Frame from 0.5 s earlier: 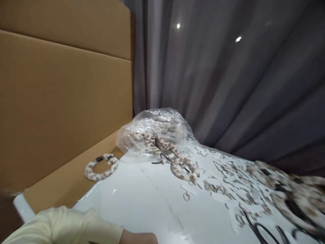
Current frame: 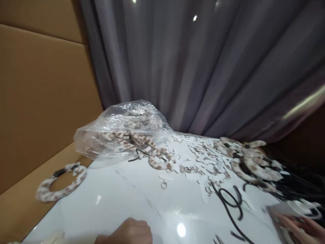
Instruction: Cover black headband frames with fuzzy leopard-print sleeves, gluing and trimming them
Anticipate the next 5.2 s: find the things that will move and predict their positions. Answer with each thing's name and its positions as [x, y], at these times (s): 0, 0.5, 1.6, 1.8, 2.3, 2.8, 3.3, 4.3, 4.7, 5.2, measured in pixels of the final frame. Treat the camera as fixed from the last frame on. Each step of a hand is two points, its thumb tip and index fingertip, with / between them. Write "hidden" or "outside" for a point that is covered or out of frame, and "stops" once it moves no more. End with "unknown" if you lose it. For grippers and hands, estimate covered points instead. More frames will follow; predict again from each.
fuzzy leopard-print ring: [161, 160] [161, 157] [183, 216] [181, 205] [182, 205] [188, 208] [189, 214] [188, 202] [170, 218] outside
black cord strip: [234, 220] [234, 220] [264, 228] outside hidden hidden outside [228, 240] outside outside
coiled black cord loop: [231, 197] [231, 197] [216, 195] [222, 192] [215, 214] outside stops

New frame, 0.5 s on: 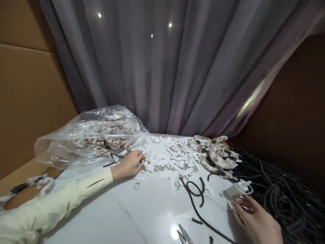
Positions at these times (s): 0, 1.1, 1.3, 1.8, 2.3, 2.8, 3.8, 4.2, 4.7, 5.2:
fuzzy leopard-print ring: [139, 158] [153, 209] [153, 200] [156, 200] [158, 201] [156, 206] [157, 196] [139, 213] [143, 239] [172, 190]
black cord strip: [200, 216] [193, 195] [202, 204] [189, 182] [205, 212] [193, 222] [159, 209] [156, 214] [157, 209] [177, 187]
coiled black cord loop: [196, 189] [186, 187] [188, 182] [175, 201] [184, 237] stops
left hand: [141, 162]/[143, 162] [148, 211]/[147, 224] [145, 198]/[149, 206] [148, 198]/[141, 200] [151, 191]/[153, 180] [147, 197]/[156, 203] [152, 184]/[154, 186] [155, 193]/[153, 198] [156, 205]/[156, 212] [175, 189]/[177, 188]
right hand: [234, 199]/[239, 198] [195, 193]/[187, 185] [194, 178]/[189, 177] [193, 177]/[193, 178] [190, 190]/[191, 194] [170, 194]/[170, 199] [157, 212]/[156, 216] [160, 217]/[155, 223] [164, 205]/[157, 211] [187, 187]/[180, 192]

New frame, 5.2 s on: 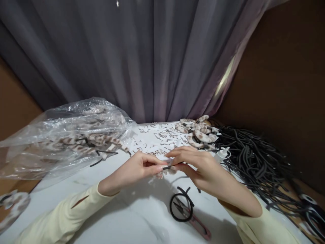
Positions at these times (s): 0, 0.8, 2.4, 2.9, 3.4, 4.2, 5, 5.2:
fuzzy leopard-print ring: [165, 171] [155, 193] [160, 191] [165, 192] [163, 195] [159, 195] [159, 191] [159, 191]
black cord strip: [169, 167] [166, 174] [182, 180] [187, 185] [181, 180] [174, 176] [175, 173] [175, 173]
left hand: [166, 167]/[169, 166] [167, 168]/[168, 176] [170, 180]/[168, 186] [174, 184]/[169, 192] [172, 181]/[167, 189] [170, 173]/[168, 184] [169, 167]/[171, 182] [170, 166]/[170, 185]
right hand: [177, 162]/[171, 168] [175, 173]/[170, 179] [206, 192]/[223, 204] unknown

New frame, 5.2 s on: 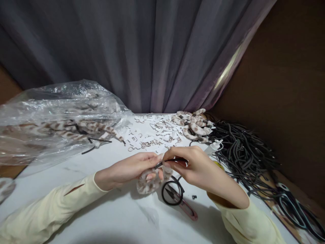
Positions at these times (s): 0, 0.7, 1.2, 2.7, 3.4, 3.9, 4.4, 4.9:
fuzzy leopard-print ring: [153, 178] [156, 163] [164, 174] [149, 169] [154, 155] [157, 153] [161, 177] [164, 178]
black cord strip: [170, 161] [169, 160] [166, 169] [155, 156] [156, 154] [161, 160] [168, 167] [169, 173]
left hand: [165, 155]/[164, 172] [158, 163]/[156, 158] [155, 177]/[159, 183] [155, 153]/[148, 153] [146, 158]/[152, 156] [151, 158]/[156, 160] [155, 175]/[163, 176] [152, 175]/[168, 175]
right hand: [171, 163]/[164, 166] [177, 158]/[169, 161] [169, 157]/[160, 160] [157, 160]/[158, 168] [158, 161]/[156, 167] [167, 166]/[177, 175] [183, 169]/[175, 173] [168, 167]/[165, 176]

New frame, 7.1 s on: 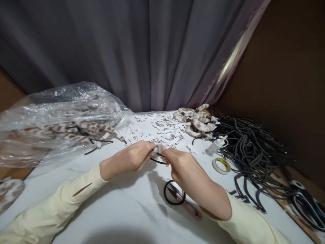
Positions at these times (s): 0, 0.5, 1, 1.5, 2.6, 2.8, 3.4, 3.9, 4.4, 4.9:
fuzzy leopard-print ring: [157, 151] [153, 174] [157, 171] [149, 163] [155, 155] [161, 160] [161, 172] [155, 167] [155, 156] [158, 152]
black cord strip: [158, 161] [164, 157] [161, 161] [154, 146] [160, 155] [169, 161] [163, 162] [158, 155] [158, 149] [153, 152]
left hand: [150, 153]/[158, 153] [152, 159]/[158, 158] [151, 161]/[160, 160] [156, 144]/[149, 151] [157, 154]/[160, 150] [159, 156]/[162, 153] [161, 161]/[162, 157] [157, 146]/[154, 149] [156, 144]/[153, 148] [146, 147]/[153, 145]
right hand: [178, 167]/[162, 165] [178, 158]/[165, 159] [163, 155]/[157, 157] [158, 161]/[157, 165] [178, 165]/[167, 166] [185, 159]/[172, 160] [171, 155]/[163, 165] [167, 152]/[164, 159] [154, 153]/[156, 166] [150, 153]/[160, 171]

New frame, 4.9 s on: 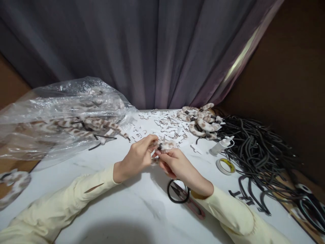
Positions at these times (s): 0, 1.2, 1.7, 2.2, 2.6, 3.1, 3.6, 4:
fuzzy leopard-print ring: [164, 150] [158, 177] [158, 166] [156, 165] [158, 169] [163, 172] [158, 160] [155, 158]
black cord strip: [159, 150] [164, 161] [163, 155] [162, 155] [163, 161] [165, 163] [163, 151] [158, 146]
left hand: [152, 145]/[159, 143] [161, 155]/[161, 160] [160, 149]/[159, 151] [158, 151]/[160, 153] [162, 155]/[163, 158] [161, 155]/[165, 156] [158, 147]/[160, 147] [157, 140]/[155, 142]
right hand: [156, 151]/[166, 169] [180, 161]/[172, 164] [182, 158]/[172, 163] [181, 157]/[169, 161] [178, 158]/[167, 165] [166, 156]/[161, 164] [165, 155]/[162, 152] [159, 157]/[157, 160]

